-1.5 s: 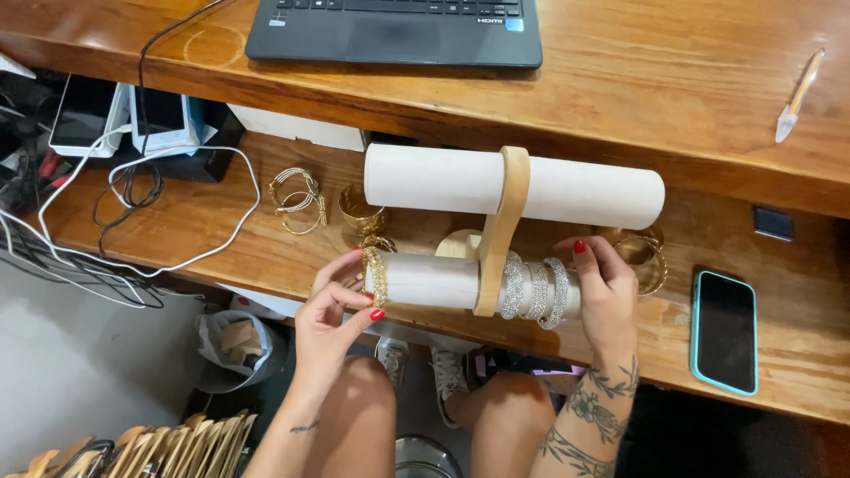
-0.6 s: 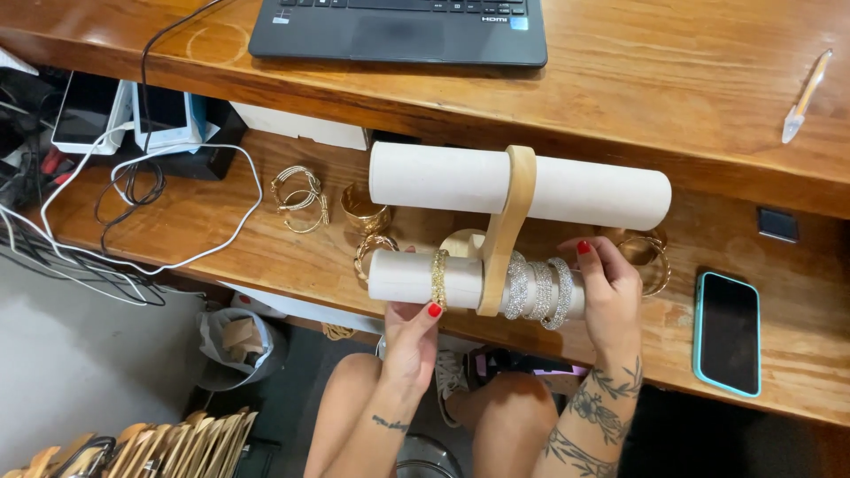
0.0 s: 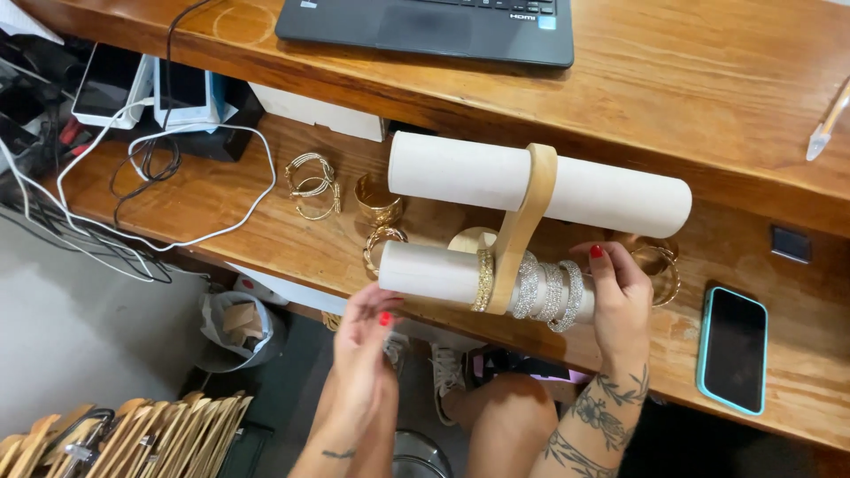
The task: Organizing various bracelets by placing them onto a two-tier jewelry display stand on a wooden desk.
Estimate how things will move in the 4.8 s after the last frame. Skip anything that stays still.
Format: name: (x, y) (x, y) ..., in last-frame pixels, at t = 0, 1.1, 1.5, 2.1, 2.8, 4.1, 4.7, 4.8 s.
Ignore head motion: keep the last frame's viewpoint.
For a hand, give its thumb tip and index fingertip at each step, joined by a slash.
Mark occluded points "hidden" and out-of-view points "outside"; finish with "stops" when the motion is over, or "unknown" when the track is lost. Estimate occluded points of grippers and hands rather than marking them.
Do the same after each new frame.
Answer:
thin gold charm bangle: (316, 199) (359, 249) (379, 270) (447, 278) (461, 279) stops
gold knot bracelet: (309, 174) (309, 174) (309, 174) (309, 174) (309, 174) (394, 275) stops
left hand: (392, 317)/(381, 284) (359, 276)/(355, 263) (376, 294)/(377, 284) (435, 294)/(431, 285) (336, 253)/(343, 242) (399, 308)/(390, 305) (387, 293)/(384, 287) (385, 292)/(382, 286)

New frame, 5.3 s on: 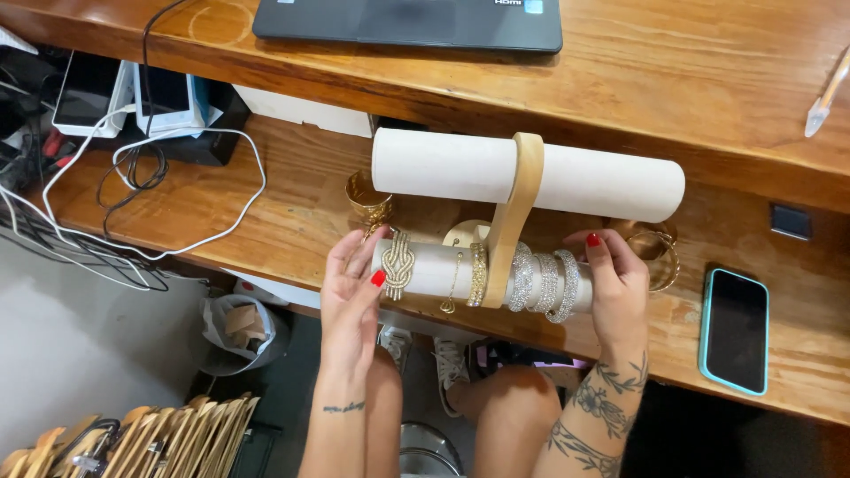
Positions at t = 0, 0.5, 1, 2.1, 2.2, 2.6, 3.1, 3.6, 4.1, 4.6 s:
gold knot bracelet: (396, 266) (409, 269) (411, 255) (408, 266) stops
wide hammered gold cuff: (369, 197) (369, 197) (369, 197) (376, 203) (370, 204) (327, 161) (425, 165) (468, 166) (461, 165) (461, 165)
gold chain-link bracelet: (377, 240) (377, 240) (377, 240) (377, 240) (377, 240) (377, 240) (377, 240) (377, 240) (377, 240) (312, 213)
left hand: (384, 274)/(360, 234) (340, 275)/(326, 249) (443, 289)/(473, 260) (375, 218)/(372, 206) (368, 216)/(365, 210) (309, 174)/(315, 173) (421, 184)/(342, 121) (457, 191)/(332, 103) (375, 292)/(371, 266) (315, 217)/(315, 215)

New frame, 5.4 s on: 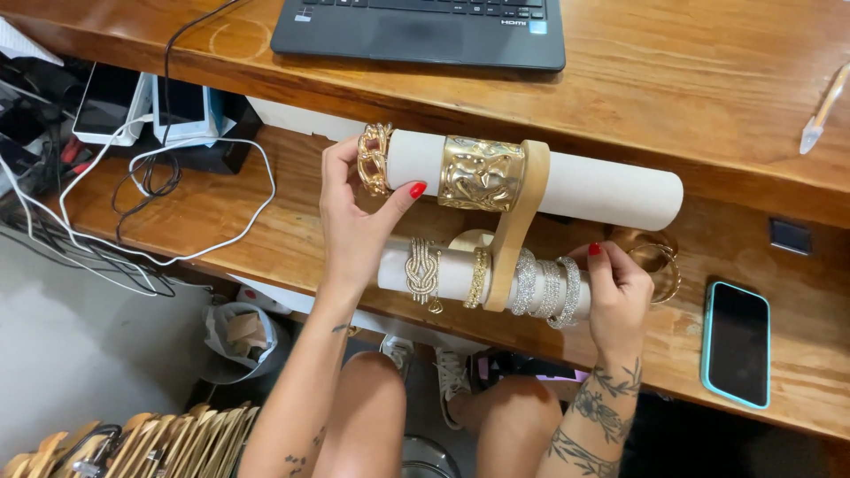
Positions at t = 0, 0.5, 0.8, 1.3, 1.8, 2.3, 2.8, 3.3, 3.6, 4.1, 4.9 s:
two-tier wooden bracelet display stand: (514, 226) (512, 229) (509, 229) (511, 229) (506, 227) (503, 229) (501, 233) (499, 231) (504, 232) (500, 233) (494, 235)
gold chain-link bracelet: (375, 159) (377, 159) (386, 161) (393, 166) (402, 168) (400, 176) stops
silver rhinestone bracelet: hidden hidden hidden hidden hidden hidden (606, 292) (603, 282) (692, 297) (611, 300) (604, 307)
left hand: (422, 185)/(373, 144) (431, 185)/(375, 136) (428, 185)/(380, 143) (382, 178)/(375, 147) (398, 186)/(386, 123) (372, 258)/(394, 224) (369, 274)/(395, 237) (374, 279)/(394, 239) (381, 281)/(395, 244) (370, 281)/(390, 242) (369, 278)/(391, 245)
right hand: (591, 247)/(566, 255) (583, 252)/(574, 265) (581, 251)/(571, 266) (581, 250)/(571, 262) (580, 249)/(567, 261) (620, 244)/(569, 251) (618, 297)/(620, 291) (621, 289)/(624, 274) (687, 287)/(700, 272) (628, 301)/(615, 264) (621, 320)/(602, 271)

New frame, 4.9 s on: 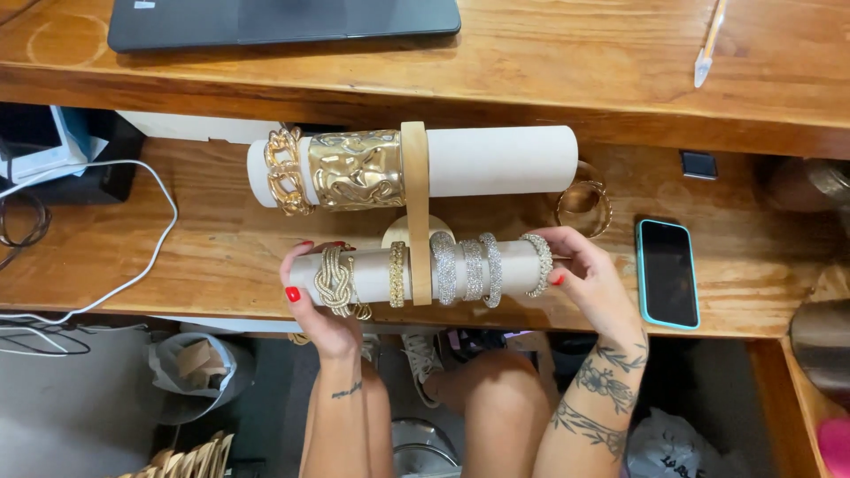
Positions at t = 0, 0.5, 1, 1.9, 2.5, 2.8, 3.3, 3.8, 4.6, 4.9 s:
silver rhinestone bracelet: (539, 264) (536, 240) (531, 248) (518, 261) stops
gold leaf spiral cuff: (584, 210) (584, 210) (584, 210) (588, 205) (612, 163) (503, 157) (483, 165) stops
smooth gold band bangle: (578, 189) (578, 189) (578, 189) (578, 189) (578, 189) (578, 189) (578, 189) (575, 202) (534, 162) (509, 167)
right hand: (553, 276)/(531, 229) (532, 241)/(508, 213) (537, 231)/(517, 191) (559, 220)/(574, 213) (595, 207)/(600, 203) (510, 199)/(497, 199) (552, 213)/(563, 204) (556, 221)/(558, 216) (539, 208)/(538, 207) (518, 213)/(517, 211)

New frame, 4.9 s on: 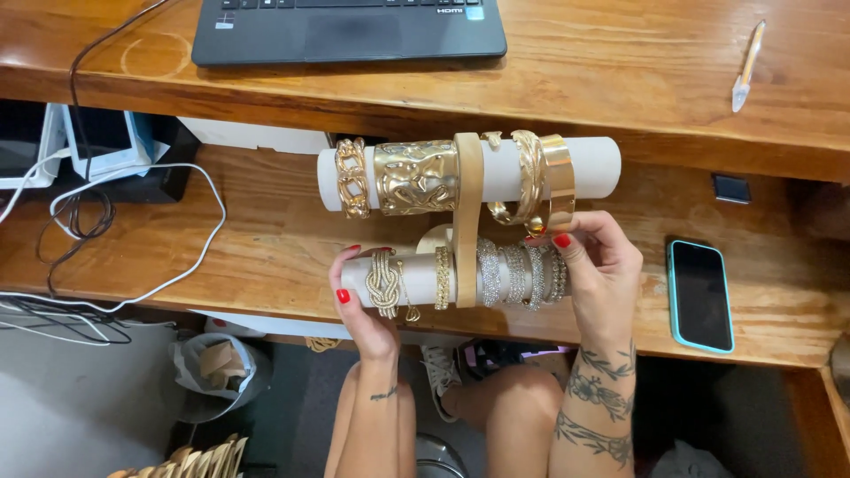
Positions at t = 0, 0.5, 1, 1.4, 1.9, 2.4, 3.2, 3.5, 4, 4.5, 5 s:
gold knot bracelet: (382, 283) (382, 283) (382, 283) (382, 283) (382, 283) (382, 283) (382, 283) (379, 280) (379, 281) (380, 281) (340, 283)
smooth gold band bangle: (559, 182) (588, 168) (589, 187) stops
left hand: (343, 289)/(358, 250) (339, 289)/(353, 250) (336, 291)/(348, 248) (336, 292)/(344, 244) (339, 291)/(344, 236) (340, 293)/(342, 242) (356, 285)/(347, 235) (349, 283)/(352, 237) (352, 294)/(351, 237) (374, 299)/(348, 239) (319, 269)/(306, 245)
right hand: (558, 227)/(556, 225) (575, 215)/(576, 214) (692, 261)/(631, 269) (695, 290)/(627, 273) (579, 277)/(566, 247) (570, 285)/(566, 251) (558, 283)/(573, 249) (548, 288)/(575, 240) (543, 288)/(563, 243) (547, 287)/(564, 245) (550, 286)/(564, 243)

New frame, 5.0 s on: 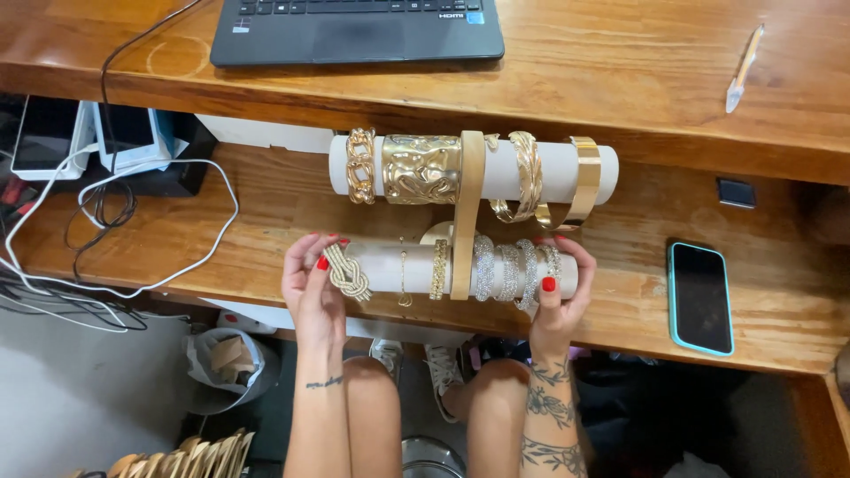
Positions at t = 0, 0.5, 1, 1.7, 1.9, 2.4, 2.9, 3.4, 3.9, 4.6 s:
gold beaded bracelet: (438, 270) (438, 270) (438, 270) (438, 270) (438, 270) (438, 270) (438, 270) (434, 269) (347, 269) (326, 279)
thin gold charm bangle: (404, 274) (404, 274) (404, 274) (390, 275) (360, 282) (298, 258) (300, 237) stops
gold knot bracelet: (345, 272) (298, 247) (333, 220) stops
left hand: (325, 258)/(314, 236) (282, 228)/(275, 215) (326, 193)/(336, 184) (394, 307)/(400, 242) (367, 307)/(373, 248) (315, 282)/(304, 215) (319, 215)/(305, 178) (439, 304)/(436, 243) (366, 300)/(359, 235) (344, 311)/(330, 251)

